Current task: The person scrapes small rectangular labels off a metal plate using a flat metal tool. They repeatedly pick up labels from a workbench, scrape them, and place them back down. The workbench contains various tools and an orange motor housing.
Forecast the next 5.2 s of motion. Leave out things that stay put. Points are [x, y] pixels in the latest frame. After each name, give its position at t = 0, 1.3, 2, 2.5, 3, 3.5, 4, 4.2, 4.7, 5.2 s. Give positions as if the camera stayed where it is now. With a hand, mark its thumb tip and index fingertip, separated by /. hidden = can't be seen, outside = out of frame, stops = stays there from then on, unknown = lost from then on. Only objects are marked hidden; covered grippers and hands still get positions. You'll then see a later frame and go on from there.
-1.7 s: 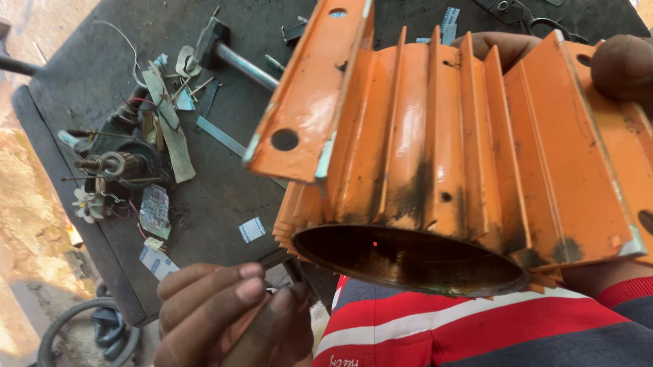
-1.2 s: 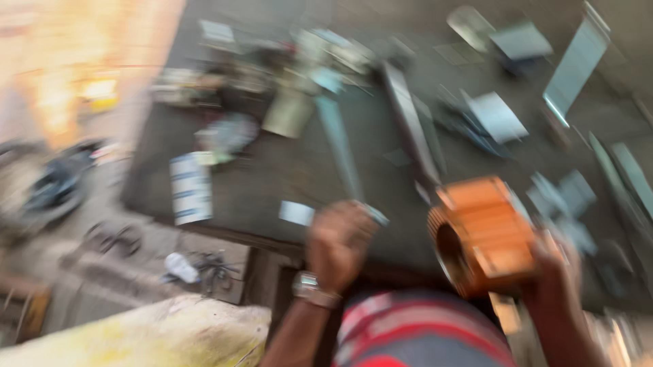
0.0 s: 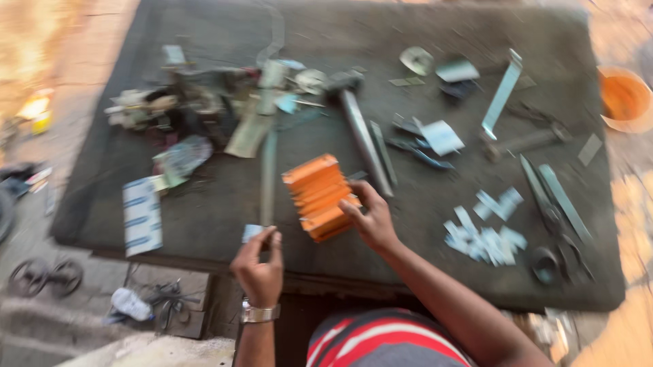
flat metal strip tool: [564, 202] [576, 207] [579, 209] [589, 225] [576, 242] [572, 241] [589, 254] [584, 254] [586, 262] [578, 266]
small white and blue paper label: hidden [455, 245] [455, 245] [455, 244] [453, 229] [462, 217] [498, 249] [497, 252] [493, 259] [489, 261]
left hand: [278, 224]/[272, 214] [328, 214]/[326, 179] [475, 242]/[475, 224] [470, 245]/[479, 234] [481, 225]/[484, 215] [490, 216]/[489, 210] [510, 267]/[516, 256] [508, 271]/[508, 256] [507, 272]/[504, 261] [499, 273]/[495, 263]
right hand: [334, 193]/[338, 179] [562, 224]/[566, 216] [567, 223]/[579, 215] [568, 237]/[580, 230] [549, 261]/[545, 250] [541, 260]/[538, 250] [528, 273]/[522, 251] [528, 276]/[521, 256] [527, 282]/[519, 263] [522, 284]/[513, 264]

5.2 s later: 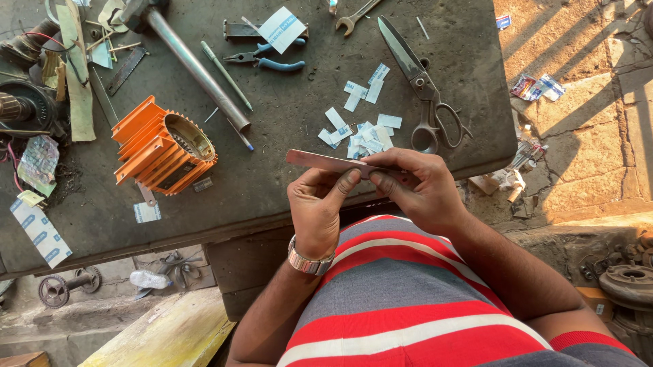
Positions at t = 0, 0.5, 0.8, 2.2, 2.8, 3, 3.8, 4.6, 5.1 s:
flat metal strip tool: [349, 167] [341, 165] [342, 165] [338, 166] [351, 141] [353, 135] [359, 134] [360, 139] [379, 111]
small white and blue paper label: [357, 162] hidden hidden hidden hidden hidden hidden hidden [361, 137]
left hand: [354, 176]/[351, 166] [348, 174]/[347, 165] [349, 174]/[347, 165] [345, 172]/[344, 163] [355, 147]/[356, 140] [359, 145]/[361, 142] [366, 147]/[366, 140] [366, 145]/[366, 133] [360, 150]/[355, 133]
right hand: [373, 181]/[364, 162] [365, 187]/[352, 163] [363, 186]/[353, 161] [360, 183]/[349, 164] [370, 155]/[363, 137] [378, 150]/[369, 128] [379, 149]/[372, 127] [375, 154]/[367, 137] [392, 135]/[385, 120]

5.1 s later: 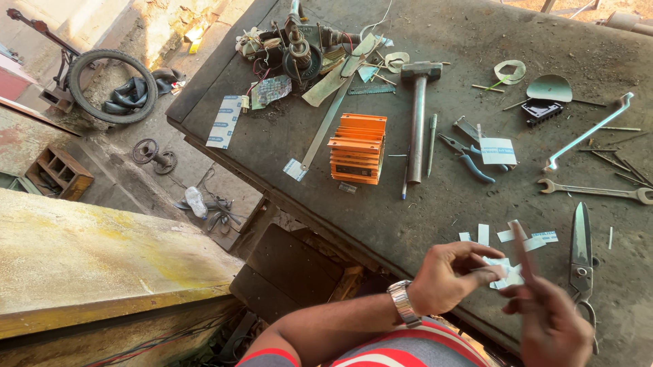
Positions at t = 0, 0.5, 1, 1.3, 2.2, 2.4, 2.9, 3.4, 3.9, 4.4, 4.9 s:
flat metal strip tool: [527, 265] [544, 297] [552, 300] [558, 286] [578, 271] [589, 270] [586, 281] [582, 287] [579, 291] [589, 292] [601, 294]
small white and blue paper label: [494, 269] [489, 282] [504, 283] [508, 274] [532, 260] [540, 257] [542, 262] [538, 273] [530, 280] [537, 276] [540, 276]
left hand: [493, 277]/[499, 263] [483, 282]/[485, 277] [503, 283]/[506, 276] [506, 276]/[508, 269] [538, 257]/[541, 248] [545, 254]/[550, 243] [541, 261]/[548, 251] [539, 273]/[548, 262] [523, 280]/[530, 269] [536, 282]/[545, 270] [540, 282]/[548, 271]
right hand: [522, 291]/[525, 275] [493, 293]/[495, 283] [508, 285]/[511, 279] [510, 280]/[513, 271] [527, 270]/[527, 263] [531, 268]/[535, 262] [533, 274]/[542, 264] [534, 286]/[544, 274] [524, 288]/[526, 281] [538, 283]/[541, 281] [538, 286]/[548, 287]

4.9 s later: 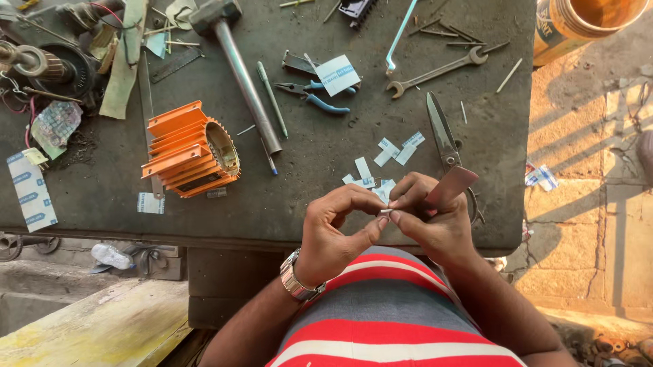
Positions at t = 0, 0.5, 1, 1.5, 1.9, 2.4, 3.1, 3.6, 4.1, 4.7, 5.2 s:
flat metal strip tool: [439, 197] [436, 197] [427, 189] [441, 203] [423, 212] [358, 254] [307, 239] [293, 232] [318, 241] [420, 233] [398, 230]
small white and blue paper label: [386, 211] [381, 213] [387, 220] [386, 223] [373, 245] [347, 257] [297, 247] [278, 242] [308, 252] [411, 242] [378, 252]
left hand: [383, 222]/[384, 209] [376, 218]/[375, 211] [379, 226]/[378, 220] [379, 231]/[377, 225] [366, 244]/[365, 238] [349, 269]/[350, 262] [289, 266]/[288, 261] [263, 259]/[267, 254] [299, 262]/[299, 259] [406, 255]/[406, 248] [391, 255]/[383, 241]
right hand: [393, 214]/[399, 213] [387, 222]/[388, 213] [391, 220]/[387, 215] [390, 229]/[389, 222] [391, 233]/[385, 217] [364, 268]/[353, 245] [304, 245]/[293, 219] [294, 233]/[285, 209] [321, 243]/[307, 220] [418, 227]/[402, 201] [395, 244]/[385, 202]

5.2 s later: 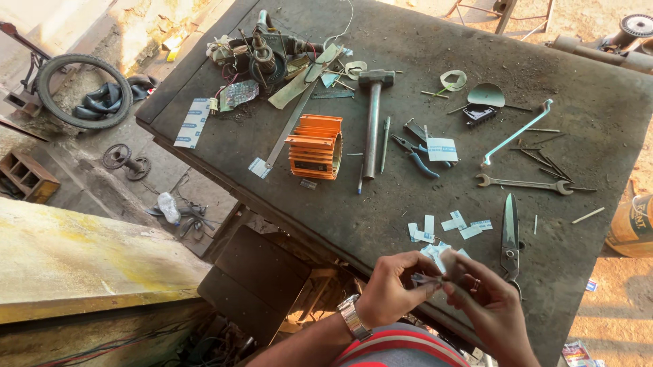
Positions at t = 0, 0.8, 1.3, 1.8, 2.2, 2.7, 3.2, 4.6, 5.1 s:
flat metal strip tool: [451, 273] [449, 273] [434, 280] [476, 265] [437, 275] [430, 272] [439, 277] [459, 272] [453, 270]
small white and blue paper label: [428, 279] [425, 260] [425, 255] [411, 256] [429, 257] [426, 250] [436, 255] [455, 261] [449, 258]
left hand: [438, 287]/[436, 272] [426, 277]/[429, 272] [425, 271]/[422, 268] [415, 263]/[418, 259] [426, 267]/[429, 268] [422, 262]/[421, 265] [431, 268]/[428, 272] [452, 263]/[459, 259] [449, 265]/[451, 261]
right hand: [445, 282]/[450, 247] [438, 273]/[451, 242] [429, 264]/[424, 241] [470, 243]/[471, 219] [436, 256]/[424, 236] [429, 271]/[429, 244] [436, 259]/[423, 244] [446, 264]/[447, 245] [452, 281]/[451, 269]

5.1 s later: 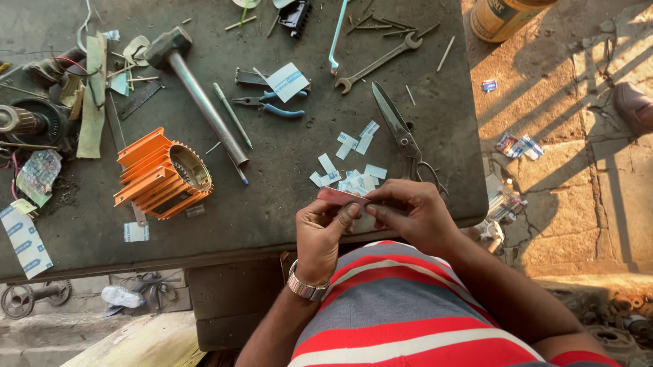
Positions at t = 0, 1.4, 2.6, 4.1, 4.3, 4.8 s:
right hand: [371, 212]/[364, 202] [359, 214]/[352, 193] [359, 219]/[346, 189] [360, 207]/[350, 192] [359, 204]/[349, 191] [357, 205]/[353, 194]

